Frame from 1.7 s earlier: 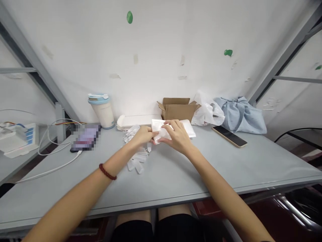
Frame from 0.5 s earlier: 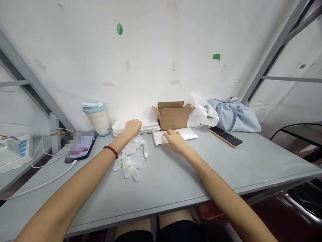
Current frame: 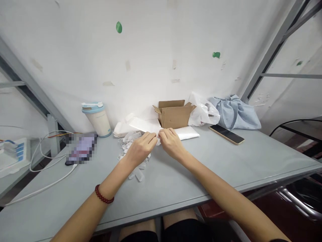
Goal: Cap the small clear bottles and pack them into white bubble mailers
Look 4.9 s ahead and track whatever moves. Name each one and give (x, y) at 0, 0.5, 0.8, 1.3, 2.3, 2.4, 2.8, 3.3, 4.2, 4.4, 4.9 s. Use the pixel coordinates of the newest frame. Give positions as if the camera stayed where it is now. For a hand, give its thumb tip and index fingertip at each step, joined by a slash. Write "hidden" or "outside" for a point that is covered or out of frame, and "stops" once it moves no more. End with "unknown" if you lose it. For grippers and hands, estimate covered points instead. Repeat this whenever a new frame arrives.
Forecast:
white bubble mailer: (146, 126) (155, 129) (161, 138) (180, 139) (177, 143) (177, 143) (176, 145) (178, 148) (180, 148) (181, 149) (178, 150)
small clear bottle: hidden hidden hidden (144, 149) (139, 141) (139, 142) (145, 143) hidden hidden hidden hidden
small clear bottle: hidden hidden hidden hidden hidden hidden hidden hidden (130, 139) (132, 140) (148, 145)
left hand: (152, 140)/(154, 144) (121, 123)/(130, 126) (137, 134)/(136, 138) (149, 150)/(146, 153) (143, 140)/(142, 143) (141, 139)/(140, 142) (148, 143)/(150, 144) (128, 137)/(129, 135) (133, 135)/(135, 137) (135, 138)/(136, 141) (148, 145)/(150, 142)
right hand: (162, 136)/(158, 137) (167, 136)/(161, 139) (156, 148)/(152, 133) (160, 141)/(160, 125) (159, 148)/(154, 130) (159, 149)/(155, 128) (155, 148)/(150, 131) (155, 149)/(151, 133) (158, 151)/(152, 135) (159, 151)/(153, 134) (155, 154)/(149, 137)

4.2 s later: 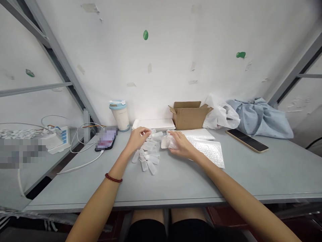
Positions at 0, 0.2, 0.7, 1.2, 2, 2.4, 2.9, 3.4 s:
white bubble mailer: (194, 149) (195, 149) (192, 150) (185, 145) (188, 144) (189, 144) (189, 143) (185, 145)
small clear bottle: (147, 134) (150, 136) (163, 142) hidden hidden hidden hidden hidden
small clear bottle: hidden hidden hidden hidden (148, 137) (149, 132) (155, 137) (160, 137)
left hand: (150, 132)/(151, 134) (152, 134)/(153, 137) (163, 142)/(165, 139) (158, 134)/(156, 139) (148, 139)/(148, 140) (151, 132)/(151, 133) (154, 137)/(156, 140) (160, 134)/(160, 134)
right hand: (172, 148)/(167, 133) (172, 149)/(168, 132) (169, 151)/(164, 135) (172, 151)/(166, 133) (175, 146)/(170, 133) (176, 145)/(171, 131) (177, 144)/(173, 129) (173, 147)/(168, 131)

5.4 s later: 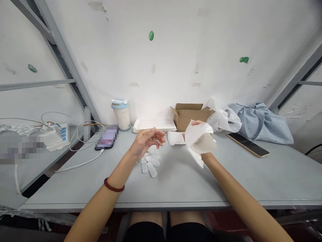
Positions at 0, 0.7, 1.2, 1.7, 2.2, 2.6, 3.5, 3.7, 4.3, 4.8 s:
white bubble mailer: (200, 141) (183, 138) (189, 144) (195, 145) (193, 134) (197, 133) (196, 133) (194, 134) (195, 134) (197, 132)
left hand: (157, 128)/(164, 136) (164, 133)/(165, 144) (165, 135)/(164, 138) (173, 150)/(174, 139) (172, 134)/(171, 138) (181, 133)/(177, 134) (177, 137)/(177, 136) (176, 134)/(176, 135) (162, 127)/(160, 128) (175, 129)/(172, 130)
right hand: (187, 135)/(194, 122) (187, 141)/(175, 128) (174, 147)/(166, 137) (174, 145)/(170, 144) (175, 139)/(178, 123) (186, 138)/(183, 136) (182, 145)/(178, 134) (186, 144)/(188, 128) (185, 147)/(185, 127) (187, 137)/(187, 126)

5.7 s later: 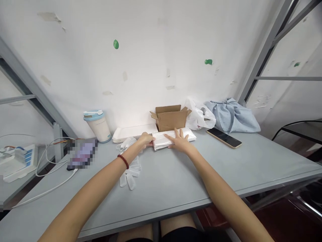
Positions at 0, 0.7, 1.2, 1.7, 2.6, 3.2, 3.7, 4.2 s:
white bubble mailer: (134, 132) (132, 132) (131, 131) (135, 136) (144, 153) (155, 154) stops
small clear bottle: hidden hidden hidden hidden hidden (132, 175) (136, 178) (126, 151)
left hand: (157, 139)/(156, 140) (143, 134)/(145, 135) (143, 130)/(144, 131) (120, 133)/(119, 131) (135, 146)/(134, 149) (126, 174)/(130, 168) (127, 180)/(129, 176) (125, 146)/(127, 149)

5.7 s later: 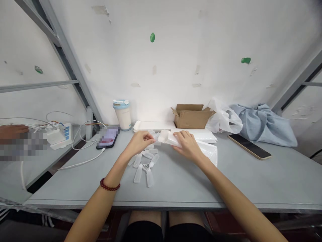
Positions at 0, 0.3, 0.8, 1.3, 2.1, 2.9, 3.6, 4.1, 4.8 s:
white bubble mailer: (190, 146) (192, 146) (189, 146) (187, 147) (187, 148) (180, 145) (188, 148) (198, 145) (206, 157)
small clear bottle: (154, 160) (159, 158) (158, 138) hidden hidden hidden hidden hidden hidden
left hand: (158, 140)/(155, 142) (161, 161)/(154, 161) (158, 133)/(159, 140) (157, 134)/(155, 138) (164, 135)/(162, 149) unknown
right hand: (174, 144)/(173, 136) (175, 141)/(176, 135) (172, 146)/(172, 137) (172, 145)/(171, 137) (167, 149)/(168, 138) (172, 146)/(165, 133) (174, 144)/(166, 138) (174, 142)/(170, 140) (178, 148)/(177, 150)

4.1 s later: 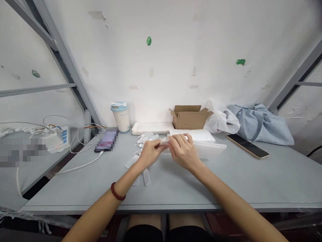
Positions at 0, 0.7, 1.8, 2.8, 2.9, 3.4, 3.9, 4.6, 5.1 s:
white bubble mailer: (194, 147) (203, 159) (196, 129) stops
white bubble mailer: (152, 127) (152, 127) (152, 127) (151, 119) (152, 116) (163, 134) (165, 130) (179, 157) (188, 153)
left hand: (168, 146)/(166, 151) (179, 160)/(172, 164) (160, 132)/(161, 132) (153, 122)/(153, 124) (151, 117)/(151, 119) (166, 141)/(169, 143) (141, 130)/(142, 132) (158, 153)/(155, 154) (145, 175)/(155, 173)
right hand: (172, 144)/(169, 142) (177, 150)/(176, 152) (197, 137)/(189, 131) (190, 137)/(188, 132) (190, 137)/(188, 132) (180, 135)/(179, 125) (183, 135)/(176, 132) (164, 167)/(157, 143) (169, 156)/(165, 138)

